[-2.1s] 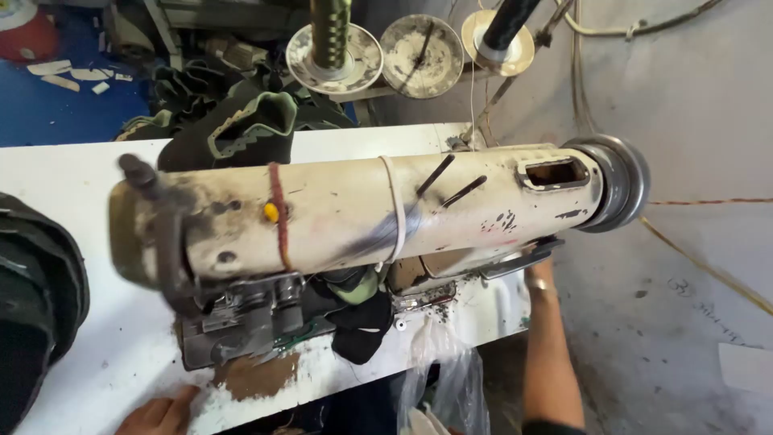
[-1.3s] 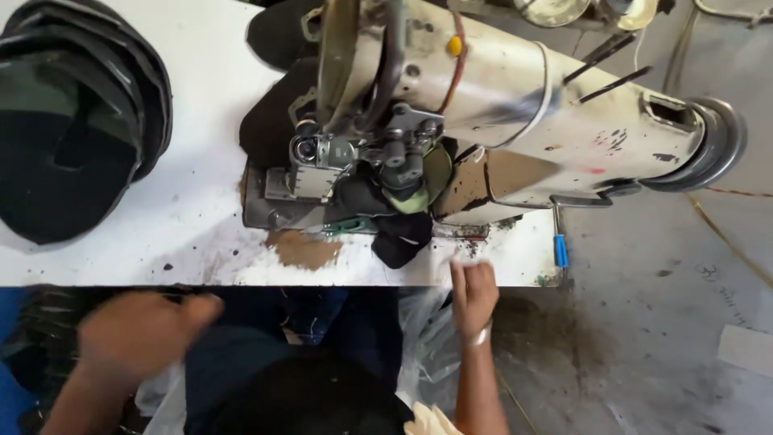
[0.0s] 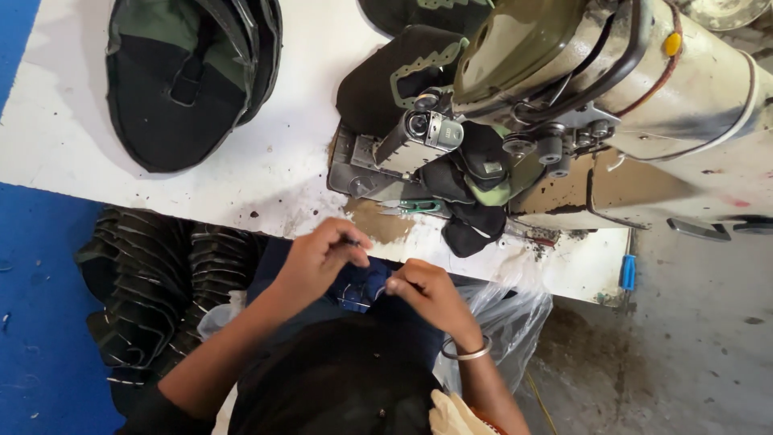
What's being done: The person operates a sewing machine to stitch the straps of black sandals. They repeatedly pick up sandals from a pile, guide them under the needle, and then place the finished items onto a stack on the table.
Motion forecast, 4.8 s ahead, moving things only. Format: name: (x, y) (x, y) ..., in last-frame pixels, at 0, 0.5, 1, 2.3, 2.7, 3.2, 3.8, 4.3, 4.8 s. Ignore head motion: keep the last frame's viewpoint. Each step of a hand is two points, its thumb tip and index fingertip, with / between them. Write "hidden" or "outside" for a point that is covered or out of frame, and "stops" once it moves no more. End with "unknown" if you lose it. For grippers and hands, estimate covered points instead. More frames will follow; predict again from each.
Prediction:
small metal bobbin: (359, 245) (373, 178) (353, 177) (424, 103) (415, 119) stops
left hand: (354, 246)/(354, 238) (357, 167)/(371, 174) (344, 159)/(357, 171) (431, 106)/(420, 101) (405, 73)/(401, 67) (409, 100)/(421, 77) (412, 90)/(399, 88) (358, 188)/(347, 175) (410, 156)/(412, 133)
right hand: (395, 277)/(395, 281) (451, 211)/(436, 222) (358, 266)/(375, 275) (363, 303)/(361, 296) (418, 334)/(406, 308) outside outside (544, 188)/(582, 176) (450, 134)/(445, 133)

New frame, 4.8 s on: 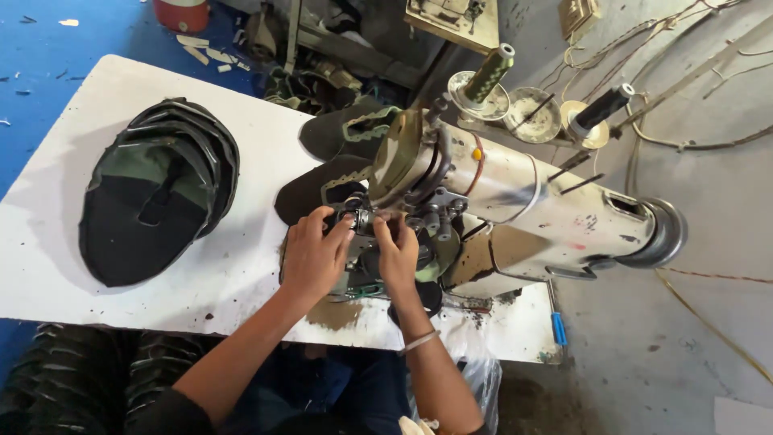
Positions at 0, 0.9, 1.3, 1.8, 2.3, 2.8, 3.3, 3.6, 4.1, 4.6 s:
black shoe upper with green eyelet trim: (145, 211) (145, 211) (145, 211) (145, 211) (145, 211) (145, 211) (242, 280) (280, 313) (289, 320) (304, 320)
black padded shoe tongue: hidden hidden hidden (416, 232) (405, 238) (412, 244) (398, 318) (373, 315) (339, 325) (337, 322)
small metal bobbin cover plate: hidden (319, 271) (323, 220) (348, 207) (352, 213) stops
left hand: (350, 235)/(350, 219) (300, 297)/(318, 270) (325, 224)/(318, 208) (342, 203)/(350, 197) (350, 279)/(344, 259) (128, 261)/(121, 227) (183, 286)/(189, 285) (224, 311)/(231, 297) (261, 315)/(286, 311) (269, 322)/(287, 315)
right hand: (380, 220)/(376, 220) (347, 304)/(346, 290) (348, 290)/(349, 284) (350, 287)/(350, 280) (410, 230)/(426, 245) (418, 255)/(438, 249) (421, 329)/(421, 313) (383, 320)/(385, 305) (355, 334)/(347, 326) (351, 331)/(346, 312)

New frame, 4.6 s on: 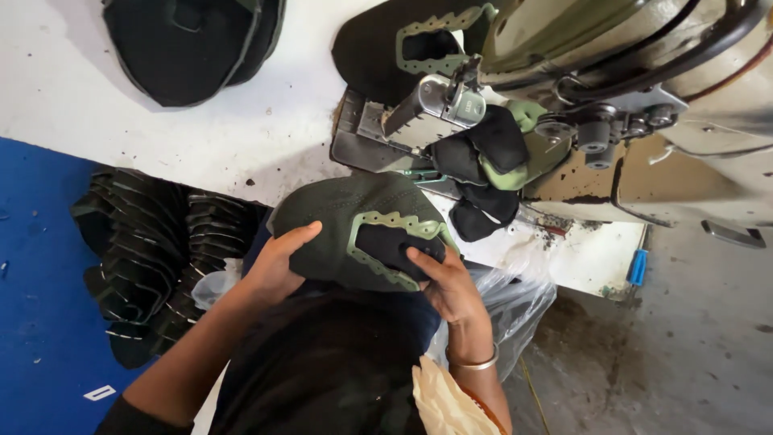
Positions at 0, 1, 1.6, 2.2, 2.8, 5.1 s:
black shoe upper with green eyelet trim: (356, 230) (431, 166) (428, 118) (434, 98) (441, 98) outside
black padded shoe tongue: (399, 248) (476, 199) (469, 153) (485, 114) (492, 114) outside
left hand: (315, 228)/(336, 219) (398, 165)/(404, 154) (416, 105)/(421, 92) (430, 146)/(432, 136) (431, 142)/(430, 131) outside
right hand: (412, 253)/(406, 225) (523, 196)/(493, 183) (551, 151)/(533, 130) (667, 200)/(695, 206) (662, 209)/(699, 218) outside

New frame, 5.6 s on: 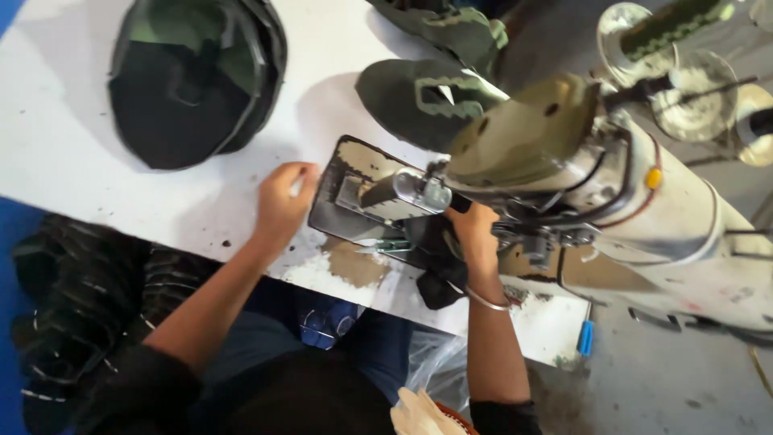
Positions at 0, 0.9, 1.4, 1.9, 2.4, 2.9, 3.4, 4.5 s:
black shoe upper with green eyelet trim: (184, 85) (233, 159) (327, 268) (332, 283) (338, 286) (345, 284) (413, 231) (402, 190)
black padded shoe tongue: (457, 203) (435, 306) (411, 300) (379, 301) (374, 301) (378, 301) (447, 261) (443, 206)
left hand: (316, 171)/(302, 158) (170, 200)/(176, 187) (273, 266)/(281, 251) (293, 285)/(313, 276) (304, 288)/(319, 277) (316, 286)/(328, 271) (384, 227)/(388, 213) (406, 212)/(404, 204)
right hand: (445, 206)/(467, 194) (452, 317)/(452, 294) (415, 303)/(413, 284) (394, 307)/(386, 284) (388, 301)/(381, 282) (413, 285)/(386, 276) (494, 257)/(462, 240) (601, 288)/(621, 297)

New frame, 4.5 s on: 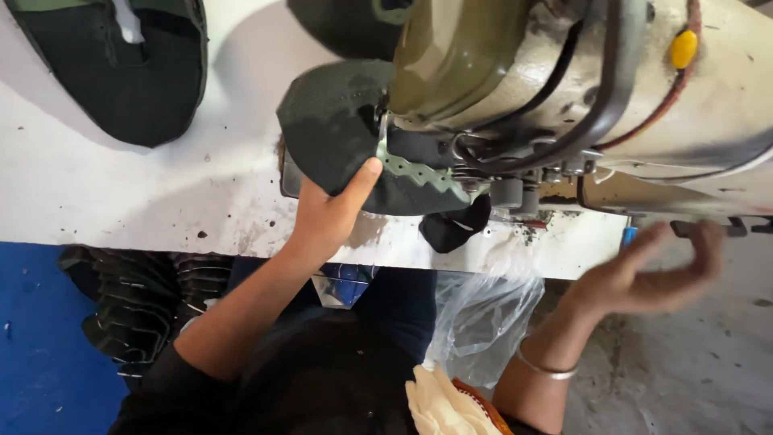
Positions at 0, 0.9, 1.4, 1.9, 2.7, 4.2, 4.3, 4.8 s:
black shoe upper with green eyelet trim: (362, 139) (379, 134) (372, 127) (388, 117) outside (359, 22) stops
black shoe upper with green eyelet trim: (121, 66) (121, 66) (121, 66) (121, 66) (121, 66) (266, 277) (274, 276) (291, 282)
black padded shoe tongue: (423, 147) (432, 134) (432, 131) (441, 119) hidden hidden hidden hidden
black padded shoe tongue: hidden hidden hidden hidden hidden (424, 271) (415, 268) (367, 278)
left hand: (374, 167)/(372, 155) (378, 142)/(366, 117) (374, 149)/(363, 120) (363, 108)/(377, 106) (371, 4)/outside (191, 251)/(195, 227) (222, 257)/(229, 237) (260, 274)/(291, 251)
right hand: (655, 220)/(686, 226) (660, 211)/(694, 220) outside outside outside (443, 280)/(445, 249) (426, 276)/(429, 250) (385, 287)/(374, 265)

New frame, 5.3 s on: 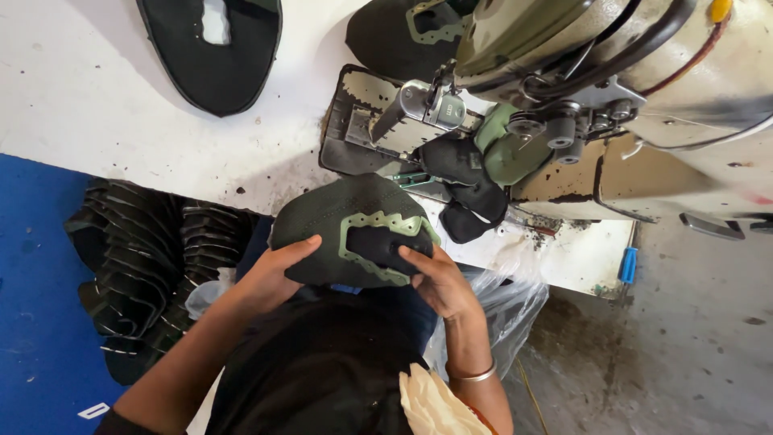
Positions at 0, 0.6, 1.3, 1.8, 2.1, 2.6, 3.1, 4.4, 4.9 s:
black shoe upper with green eyelet trim: (348, 230) (355, 232) (428, 118) (422, 111) (415, 111) (422, 104) (420, 103) (436, 97) (418, 23)
black padded shoe tongue: (389, 247) (390, 251) (467, 150) (466, 142) (467, 141) (470, 120) (465, 121) (477, 102) hidden
left hand: (314, 240)/(337, 232) (320, 233)/(335, 219) (410, 99)/(416, 83) (413, 129)/(415, 113) (416, 141)/(412, 120) (423, 136)/(420, 116) (419, 138)/(416, 122) (423, 89)/(415, 85) (419, 49)/(420, 40)
right hand: (404, 251)/(397, 232) (419, 238)/(403, 237) (491, 177)/(496, 149) (539, 130)/(510, 121) (521, 137)/(500, 129) (639, 203)/(690, 213) (648, 193)/(697, 205) unknown

